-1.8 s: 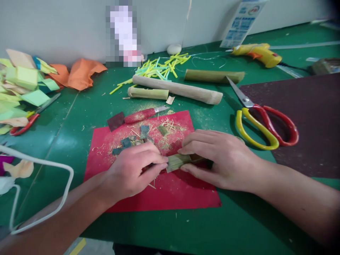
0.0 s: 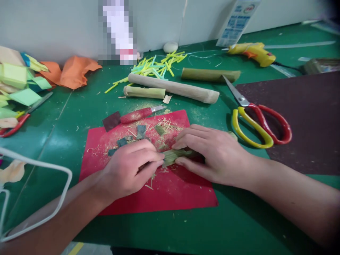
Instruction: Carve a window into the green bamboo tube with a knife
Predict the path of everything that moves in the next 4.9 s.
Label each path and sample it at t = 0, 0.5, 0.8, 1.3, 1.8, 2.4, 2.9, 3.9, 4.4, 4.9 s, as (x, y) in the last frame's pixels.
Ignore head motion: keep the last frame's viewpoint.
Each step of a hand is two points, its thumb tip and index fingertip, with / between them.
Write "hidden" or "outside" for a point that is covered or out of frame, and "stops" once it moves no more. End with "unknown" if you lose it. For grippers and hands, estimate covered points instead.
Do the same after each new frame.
left hand: (159, 163)/(163, 163) (160, 161)/(165, 161) (161, 163)/(165, 162) (161, 163)/(162, 166) (160, 164)/(163, 165) (160, 163)/(164, 163) (160, 164)/(164, 165) (153, 157)/(158, 154) (158, 158)/(162, 160) (159, 161)/(163, 162)

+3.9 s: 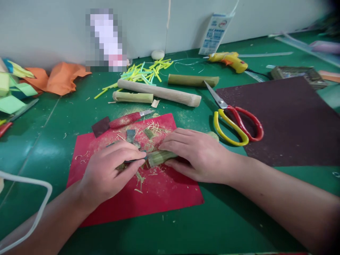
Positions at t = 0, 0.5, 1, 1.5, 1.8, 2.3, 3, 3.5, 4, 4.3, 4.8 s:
small folded dark blue sandpaper piece: (142, 159) (148, 157) (146, 162) (152, 158) (153, 157) (145, 160) (141, 155) (143, 159) (146, 146) (145, 147) (144, 154)
left hand: (141, 159)/(145, 156) (145, 160)/(149, 161) (146, 163)/(150, 163) (147, 164)/(151, 164) (148, 163)/(152, 164) (147, 163)/(151, 163) (142, 155)/(145, 156) (146, 157)/(147, 162) (142, 143)/(142, 150) (141, 143)/(142, 150) (144, 155)/(146, 154)

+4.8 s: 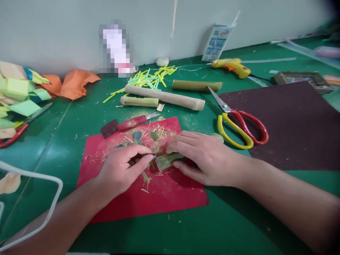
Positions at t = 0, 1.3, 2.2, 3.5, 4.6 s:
small folded dark blue sandpaper piece: (150, 155) (155, 168) (148, 156) (149, 160) (150, 148)
left hand: (151, 156)/(152, 155) (154, 170)/(159, 169) (149, 158)/(151, 155) (151, 160)/(155, 155) (153, 149)/(149, 153)
right hand: (179, 162)/(169, 155) (177, 167)/(175, 159) (177, 165)/(173, 159) (177, 162)/(172, 156) (168, 154)/(172, 152)

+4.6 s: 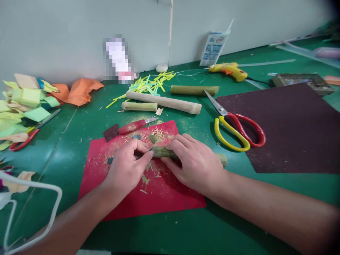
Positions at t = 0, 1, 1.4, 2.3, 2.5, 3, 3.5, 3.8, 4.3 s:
small folded dark blue sandpaper piece: (148, 151) (151, 149) (150, 148) (153, 144) (150, 146) (153, 144) (153, 142) (154, 144) (152, 147)
left hand: (151, 151)/(147, 155) (153, 148)/(149, 153) (153, 147)/(149, 152) (153, 144)/(150, 149) (153, 145)/(150, 150) (154, 143)/(151, 148) (155, 142)/(152, 148) (155, 145)/(152, 150) (155, 149)/(152, 152)
right hand: (165, 157)/(169, 154) (165, 155)/(169, 153) (165, 154)/(169, 153) (165, 154)/(169, 152) (166, 154)/(170, 152) (165, 154)/(169, 152) (165, 154)/(170, 153) (166, 154)/(170, 152) (173, 156)/(175, 147)

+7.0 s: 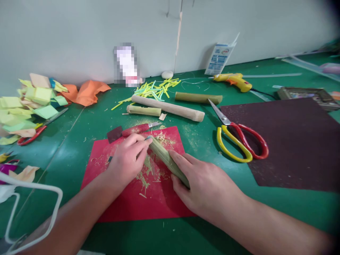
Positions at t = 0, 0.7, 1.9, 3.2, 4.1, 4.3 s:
small folded dark blue sandpaper piece: (147, 140) (155, 148) (145, 146) (157, 151) (147, 141) (152, 146)
left hand: (149, 147)/(156, 142) (150, 150)/(158, 145) (148, 147)/(153, 138) (154, 150)/(158, 149) stops
right hand: (178, 173)/(170, 152) (178, 175)/(171, 160) (177, 174)/(173, 161) (176, 175)/(172, 162) (176, 172)/(178, 169) (176, 171)/(179, 169)

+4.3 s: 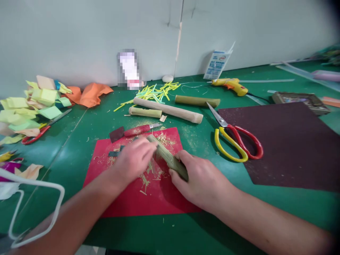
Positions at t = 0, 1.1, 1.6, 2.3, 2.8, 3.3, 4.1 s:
left hand: (156, 151)/(160, 149) (155, 149)/(159, 146) (161, 157)/(166, 153) (158, 153)/(163, 152) (160, 155)/(165, 154) (158, 153)/(164, 151) (157, 152)/(162, 150)
right hand: (176, 169)/(178, 168) (174, 168)/(174, 166) (175, 170)/(175, 161) stops

